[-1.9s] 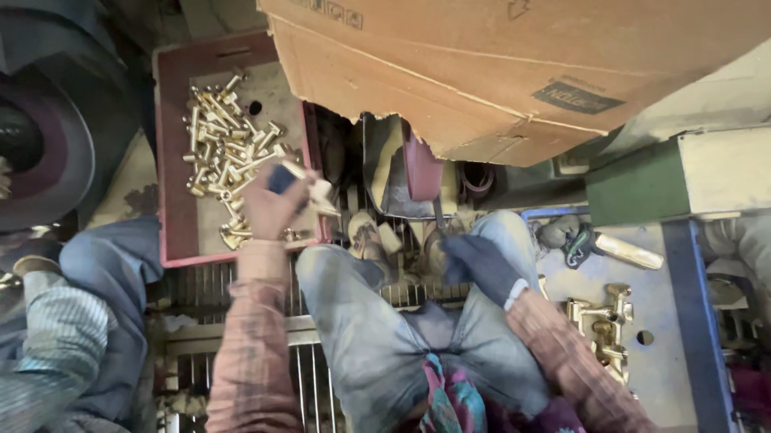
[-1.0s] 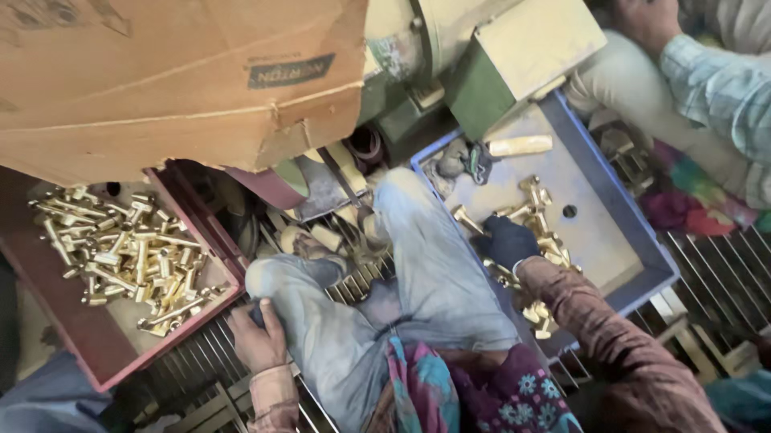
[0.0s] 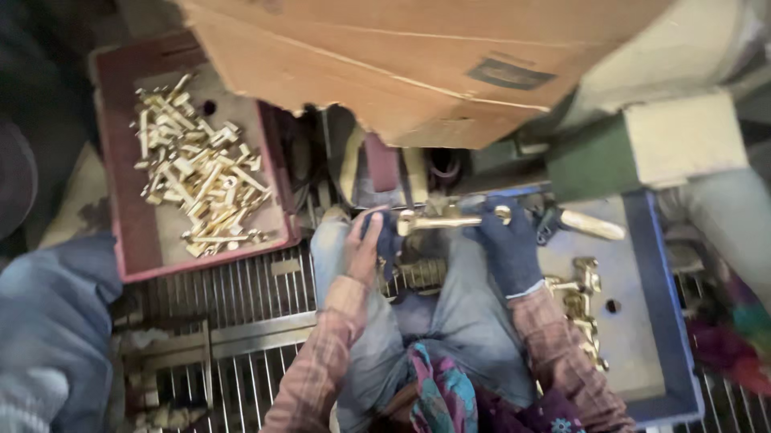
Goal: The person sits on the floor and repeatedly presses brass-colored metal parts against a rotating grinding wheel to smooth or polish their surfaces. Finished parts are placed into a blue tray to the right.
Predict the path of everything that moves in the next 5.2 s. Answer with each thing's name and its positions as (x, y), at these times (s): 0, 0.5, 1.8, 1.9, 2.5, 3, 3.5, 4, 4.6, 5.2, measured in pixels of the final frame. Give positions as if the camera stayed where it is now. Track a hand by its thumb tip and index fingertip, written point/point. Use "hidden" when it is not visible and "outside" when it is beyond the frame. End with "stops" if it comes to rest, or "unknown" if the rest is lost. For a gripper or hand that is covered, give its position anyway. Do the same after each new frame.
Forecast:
brass faucet body: (452, 221) (405, 200) (405, 193) (406, 193) (415, 210) (406, 192) (404, 188) (399, 216) (367, 197) (366, 194)
dark blue cloth pad: (384, 237) (356, 218) (376, 222) (376, 222) (377, 239) (364, 214) (371, 213) (346, 237) (315, 215) (319, 211)
left hand: (379, 217)/(386, 212) (352, 196)/(359, 198) (363, 196)/(371, 198) (365, 198)/(374, 200) (366, 210)/(370, 211) (355, 185)/(361, 188) (360, 188)/(372, 192) (357, 230)/(352, 218) (321, 197)/(321, 196) (324, 192)/(326, 194)
right hand: (480, 220)/(480, 209) (431, 198)/(435, 181) (424, 177)/(431, 192) (424, 176)/(431, 192) (443, 201)/(445, 202) (430, 189)/(435, 174) (426, 179)/(432, 189) (442, 210)/(430, 203) (404, 195)/(407, 173) (402, 186)/(398, 174)

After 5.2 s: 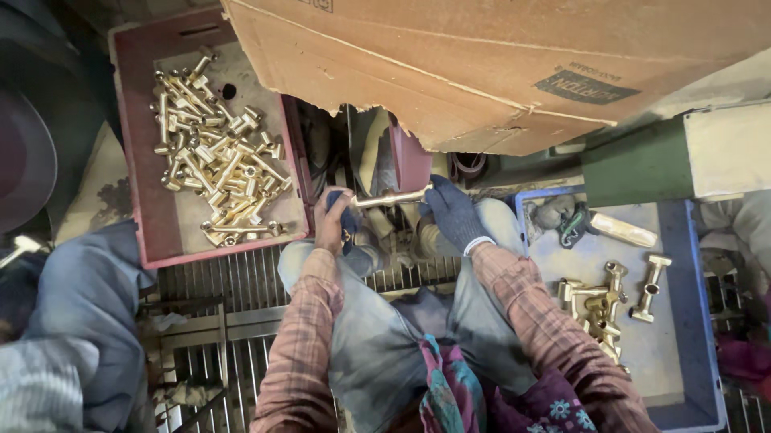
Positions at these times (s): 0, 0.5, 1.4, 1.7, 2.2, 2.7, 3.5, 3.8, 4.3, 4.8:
brass faucet body: (392, 198) (395, 197) (392, 216) (394, 206) (393, 194) (400, 218) (434, 199) (438, 196) (435, 195) (431, 193)
dark blue cloth pad: (342, 214) (348, 216) (341, 233) (339, 223) (348, 223) (355, 247) (388, 215) (397, 218) stops
left hand: (348, 195)/(350, 196) (348, 196)/(351, 196) (344, 213)/(345, 210) (347, 205)/(347, 193) (350, 194)/(359, 188) (355, 216)/(365, 217) (378, 189)/(385, 185) (379, 184)/(383, 185) (381, 187)/(388, 186) (384, 191)/(398, 194)
right hand: (429, 193)/(424, 179) (434, 181)/(425, 181) (444, 208)/(434, 201) (440, 203)/(430, 188) (434, 178)/(429, 190) (434, 210)/(436, 206) (461, 200)/(464, 185) (460, 192)/(464, 179) (456, 184)/(456, 182) (452, 179)/(455, 192)

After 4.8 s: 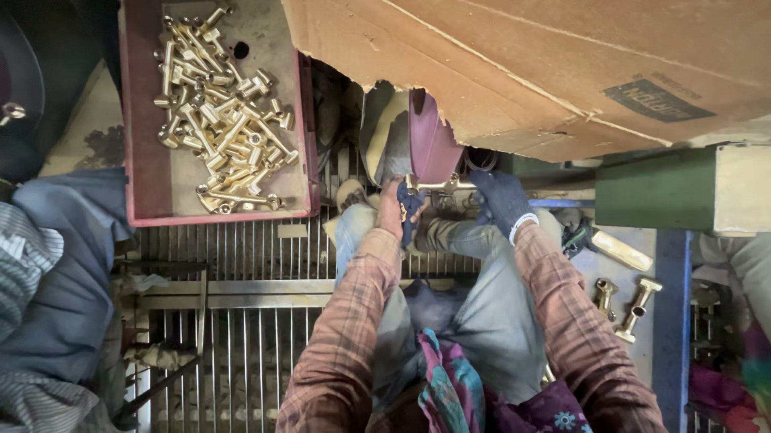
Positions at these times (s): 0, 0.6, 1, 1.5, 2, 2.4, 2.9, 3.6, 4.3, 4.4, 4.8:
brass faucet body: (449, 185) (460, 207) (457, 192) (447, 184) (446, 190) (431, 219) (412, 191) (408, 186) (408, 179) (408, 177) (407, 172)
dark blue cloth pad: (408, 207) (402, 221) (407, 203) (403, 204) (400, 208) (365, 224) (353, 198) (357, 190) stops
left hand: (398, 177)/(412, 182) (394, 198)/(400, 195) (397, 174)/(404, 176) (393, 172)/(405, 182) (397, 181)/(407, 189) (378, 210)/(376, 199) (361, 176)/(361, 176) (360, 164)/(364, 174) (363, 168)/(365, 167) (365, 166)/(366, 170) (366, 158)/(367, 169)
right hand: (476, 175)/(476, 188) (492, 216)/(495, 196) (483, 193)/(489, 176) (472, 178)/(473, 188) (473, 173)/(470, 199) (479, 224)/(476, 195) (452, 195)/(456, 170) (451, 186)/(448, 170) (457, 171)/(448, 167) (457, 171)/(447, 168) (459, 166)/(448, 168)

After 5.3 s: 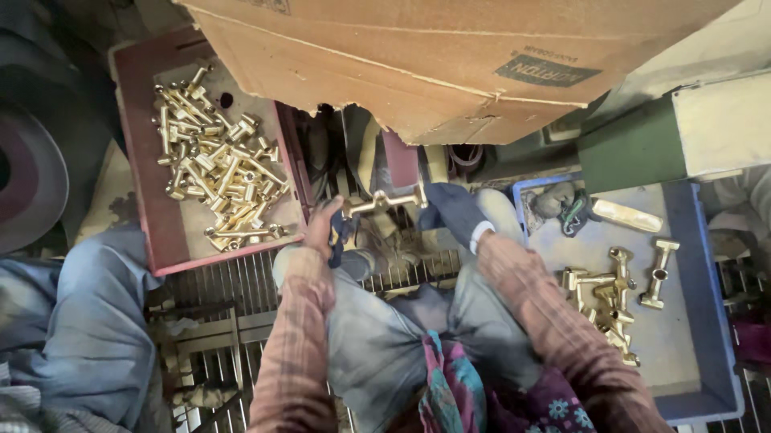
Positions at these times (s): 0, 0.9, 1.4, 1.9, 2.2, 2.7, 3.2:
brass faucet body: (382, 202) (380, 196) (385, 203) (432, 283) (420, 275) (421, 200) (424, 190)
dark blue cloth pad: (339, 230) (339, 219) (342, 240) (338, 287) (368, 264) (377, 217) (387, 215)
left hand: (339, 200)/(342, 203) (339, 194)/(345, 188) (338, 205)/(351, 206) (306, 272)/(340, 265) (358, 236)/(371, 232) (360, 191)/(376, 193) (370, 183)/(381, 191)
right hand: (429, 187)/(423, 201) (422, 186)/(415, 183) (428, 174)/(423, 199) (442, 323)/(424, 290) (449, 296)/(448, 269) (448, 196)/(451, 180) (444, 177)/(445, 178)

